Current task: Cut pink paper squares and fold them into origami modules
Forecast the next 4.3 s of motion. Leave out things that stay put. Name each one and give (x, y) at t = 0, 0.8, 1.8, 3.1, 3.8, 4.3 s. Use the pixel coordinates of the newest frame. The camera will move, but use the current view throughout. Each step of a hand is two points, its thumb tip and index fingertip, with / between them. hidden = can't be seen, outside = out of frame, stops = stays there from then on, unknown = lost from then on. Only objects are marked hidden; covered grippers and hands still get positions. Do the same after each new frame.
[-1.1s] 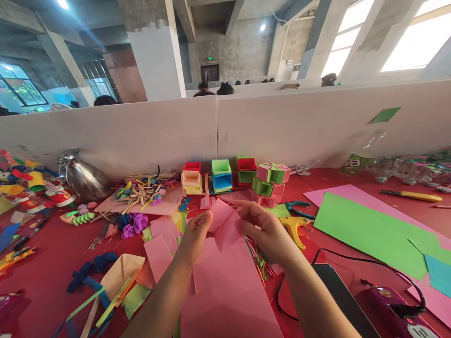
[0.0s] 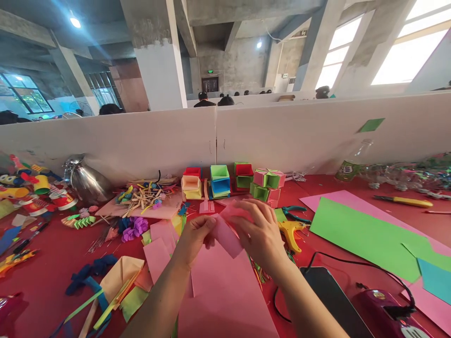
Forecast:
folded pink paper square: (228, 233) (210, 211) (218, 209) (221, 205) (218, 206) (219, 208)
left hand: (218, 218)/(219, 229) (204, 208)/(206, 213) (212, 215)/(213, 209) (222, 224)/(220, 212) (217, 218)/(215, 219) (217, 217)/(221, 215)
right hand: (237, 218)/(226, 218) (221, 235)/(221, 231) (232, 216)/(234, 223) (229, 225)/(236, 235) (224, 223)/(240, 194) (222, 224)/(223, 217)

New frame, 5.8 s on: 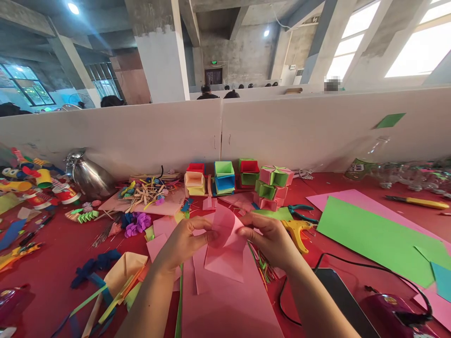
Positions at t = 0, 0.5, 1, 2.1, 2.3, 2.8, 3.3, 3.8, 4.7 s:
left hand: (220, 231)/(223, 236) (217, 222)/(213, 234) (212, 221)/(213, 230) (218, 222)/(219, 231) (220, 225)/(220, 236) (221, 228)/(221, 236) (224, 232)/(222, 240) (219, 228)/(219, 233) (216, 228)/(220, 221)
right hand: (236, 228)/(230, 229) (237, 227)/(230, 216) (243, 225)/(227, 221) (239, 226)/(231, 218) (239, 236)/(231, 221) (246, 220)/(234, 209) (246, 223)/(237, 215) (235, 243)/(230, 216) (233, 238)/(230, 219)

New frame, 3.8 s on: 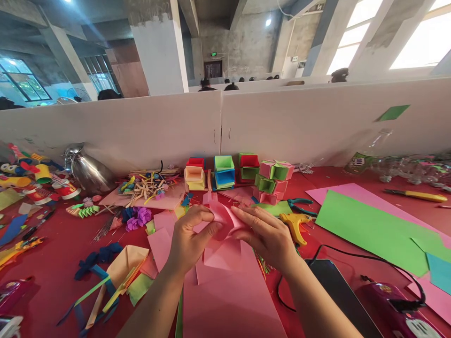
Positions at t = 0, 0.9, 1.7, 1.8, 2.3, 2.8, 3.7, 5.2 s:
folded pink paper square: (224, 230) (225, 230) (225, 227) (226, 227) (227, 229) (226, 220) (222, 225) (232, 249)
left hand: (219, 221)/(219, 225) (216, 220)/(220, 213) (218, 219)/(217, 219) (219, 219)/(218, 216) (219, 219)/(218, 219) (219, 220)/(219, 221) (216, 218)/(216, 220) (225, 225)/(221, 233)
right hand: (235, 234)/(231, 208) (233, 230)/(230, 211) (235, 227)/(229, 214) (235, 227)/(229, 214) (238, 224)/(232, 211) (240, 221)/(235, 206) (236, 222)/(229, 215) (234, 223)/(238, 235)

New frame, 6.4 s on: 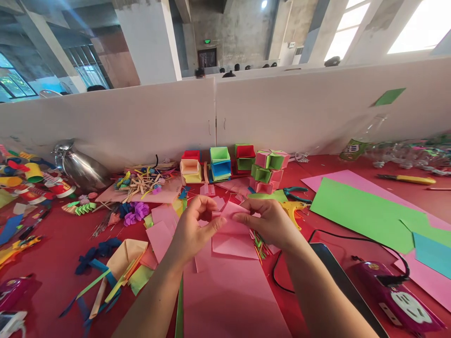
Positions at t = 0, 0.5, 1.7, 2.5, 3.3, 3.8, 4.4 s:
folded pink paper square: (233, 230) (224, 231) (216, 196) (223, 196) (225, 200) (224, 197) (217, 194)
left hand: (225, 219)/(218, 211) (220, 215)/(216, 211) (214, 201)/(217, 213) (226, 213)/(225, 229) (227, 213)/(225, 227) (231, 210)/(232, 226) (227, 208)/(229, 214)
right hand: (231, 213)/(243, 223) (234, 215)/(236, 223) (238, 206)/(237, 194) (233, 215)/(234, 214) (232, 215)/(239, 220) (233, 214)/(239, 211) (232, 205)/(242, 199)

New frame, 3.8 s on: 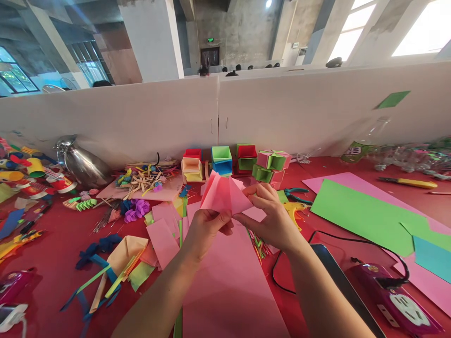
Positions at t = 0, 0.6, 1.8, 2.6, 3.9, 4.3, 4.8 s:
folded pink paper square: (225, 196) (218, 193) (212, 195) (211, 213) (215, 217) (215, 219) (219, 215)
left hand: (232, 209)/(233, 225) (229, 207)/(230, 213) (215, 200)/(217, 189) (211, 208)/(206, 197) (210, 208)/(205, 209) (212, 211)/(212, 211) (217, 212)/(213, 205)
right hand: (234, 213)/(241, 210) (234, 204)/(244, 198) (235, 209)/(237, 215) (238, 212)/(236, 219) (233, 217)/(229, 216) (232, 220)/(227, 213) (233, 217)/(227, 208)

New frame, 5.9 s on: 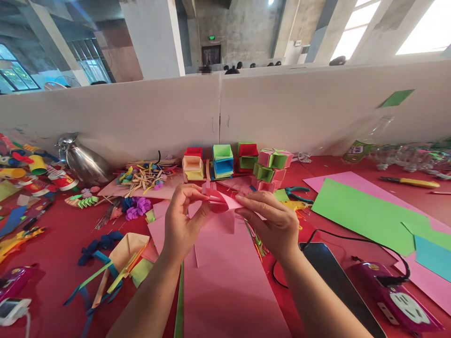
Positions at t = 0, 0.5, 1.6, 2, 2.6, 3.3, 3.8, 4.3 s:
folded pink paper square: (221, 208) (219, 207) (220, 211) (218, 215) (219, 221) (219, 224) (224, 228) (225, 228)
left hand: (213, 201)/(204, 199) (213, 205)/(213, 207) (217, 207)/(216, 208) (216, 207)/(216, 208) (217, 206)/(217, 206) (219, 207)/(220, 212) (222, 210)/(223, 215) (225, 212)/(226, 213)
right hand: (239, 208)/(233, 198) (234, 210)/(229, 201) (233, 213)/(232, 211) (234, 212)/(231, 211) (235, 210)/(233, 214) (233, 213)/(232, 216) (234, 214)/(234, 216) (234, 214)/(236, 219)

